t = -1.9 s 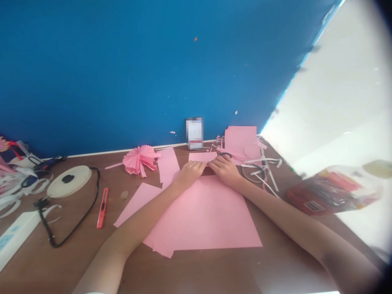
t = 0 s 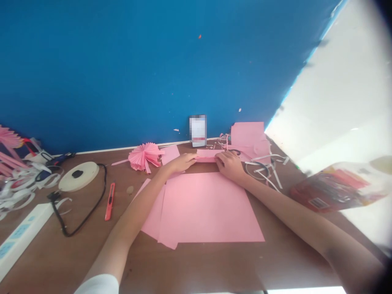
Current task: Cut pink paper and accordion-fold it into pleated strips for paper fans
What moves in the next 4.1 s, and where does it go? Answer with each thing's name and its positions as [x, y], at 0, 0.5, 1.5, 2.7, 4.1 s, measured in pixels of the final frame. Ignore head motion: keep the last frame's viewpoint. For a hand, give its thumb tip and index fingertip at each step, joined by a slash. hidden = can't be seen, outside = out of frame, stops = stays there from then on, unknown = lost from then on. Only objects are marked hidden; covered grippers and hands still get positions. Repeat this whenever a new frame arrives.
small pleated pink paper: [209, 155] [208, 155] [207, 162] stops
left hand: [197, 159]/[203, 158] [197, 164]/[202, 159] [194, 171]/[192, 172] [195, 171]/[193, 172] [195, 171]/[198, 172]
right hand: [218, 158]/[216, 159] [218, 158]/[216, 159] [217, 170]/[215, 174] [217, 171]/[218, 173] [210, 173]/[209, 174]

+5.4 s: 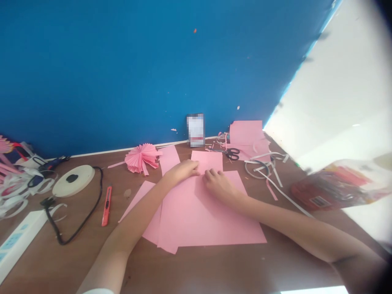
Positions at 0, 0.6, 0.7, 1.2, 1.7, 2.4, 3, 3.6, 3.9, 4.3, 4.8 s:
small pleated pink paper: [206, 163] [206, 162] [206, 162] [206, 163] [206, 162] [206, 161] [202, 153] [197, 146] [202, 155] [201, 158] [202, 159]
left hand: [200, 174]/[194, 172] [200, 173]/[195, 173] [201, 173]/[194, 174] [203, 174]/[193, 175] [201, 173]/[193, 175] [195, 174]/[186, 173] [198, 173]/[191, 178] [191, 149]/[195, 143] [197, 160]/[202, 157] [205, 168]/[205, 169] [208, 170]/[207, 172]
right hand: [214, 183]/[208, 183] [217, 183]/[210, 184] [217, 183]/[210, 184] [223, 182]/[219, 185] [220, 173]/[218, 173] [220, 167]/[217, 169] [219, 159]/[217, 160] [211, 164]/[206, 163] [213, 162]/[210, 158] [220, 168]/[217, 168] [217, 170]/[218, 171]

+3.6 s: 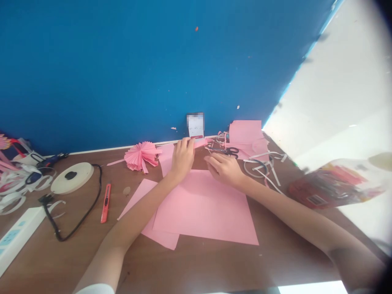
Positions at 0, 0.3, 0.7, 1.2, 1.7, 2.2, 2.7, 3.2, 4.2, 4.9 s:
small pleated pink paper: [197, 145] [202, 154] [201, 157] [202, 158] [204, 158] [205, 159] [203, 158] [197, 155] [201, 155] [201, 156]
left hand: [192, 148]/[196, 142] [197, 158]/[202, 155] [205, 167]/[205, 168] [208, 168]/[206, 170] [203, 160]/[202, 161] [205, 164]/[204, 165] [207, 166]/[205, 168] [204, 160]/[205, 161] stops
right hand: [211, 162]/[206, 162] [213, 160]/[210, 157] [220, 166]/[217, 167] [217, 168]/[218, 169] [221, 144]/[218, 147] [220, 147]/[216, 149] [228, 147]/[224, 143] [212, 160]/[209, 160] [216, 158]/[211, 157] [210, 163]/[207, 163]

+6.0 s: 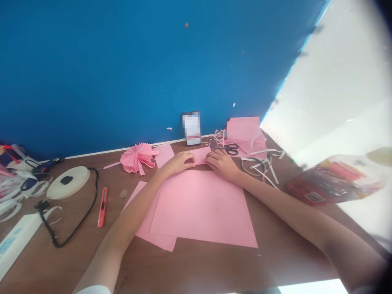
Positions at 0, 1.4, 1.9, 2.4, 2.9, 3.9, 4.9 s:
small pleated pink paper: [198, 156] [198, 156] [198, 155] [198, 155] [198, 156] [200, 154] [193, 144]
left hand: [196, 165]/[195, 164] [196, 164]/[198, 165] [196, 162]/[194, 165] [197, 163]/[195, 166] [197, 163]/[195, 166] [203, 164]/[198, 161] [190, 153]/[193, 151]

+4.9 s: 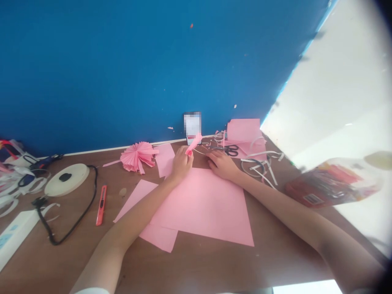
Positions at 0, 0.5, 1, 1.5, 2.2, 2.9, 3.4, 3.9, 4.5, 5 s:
small pleated pink paper: [194, 145] [196, 144] [197, 144] [202, 156] [199, 156] stops
left hand: [191, 153]/[193, 151] [195, 156]/[197, 157] [191, 155]/[196, 144] [195, 160]/[202, 158] [194, 163]/[198, 161] [195, 157]/[197, 158] [194, 158]/[200, 158] [197, 162]/[198, 162] stops
right hand: [211, 161]/[206, 158] [213, 166]/[202, 162] [219, 156]/[214, 149] [220, 154]/[215, 146] [208, 161]/[207, 162] [212, 157]/[207, 159] [208, 161]/[204, 160] [209, 160]/[205, 161] [211, 161]/[202, 160] [210, 163]/[200, 161]

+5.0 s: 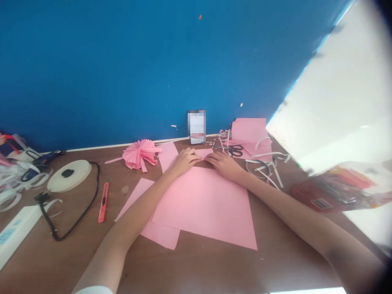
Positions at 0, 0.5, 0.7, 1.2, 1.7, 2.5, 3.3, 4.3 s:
left hand: [201, 160]/[203, 160] [200, 160]/[203, 161] [199, 160]/[203, 161] [202, 158]/[197, 160] [201, 159]/[197, 161] [203, 162]/[199, 160] [194, 154]/[199, 149] [200, 160]/[203, 160]
right hand: [213, 163]/[203, 160] [214, 163]/[204, 161] [215, 163]/[204, 160] [214, 164]/[205, 160] [214, 165]/[205, 161] [213, 160]/[209, 161] [212, 163]/[205, 160] [222, 154]/[216, 154]

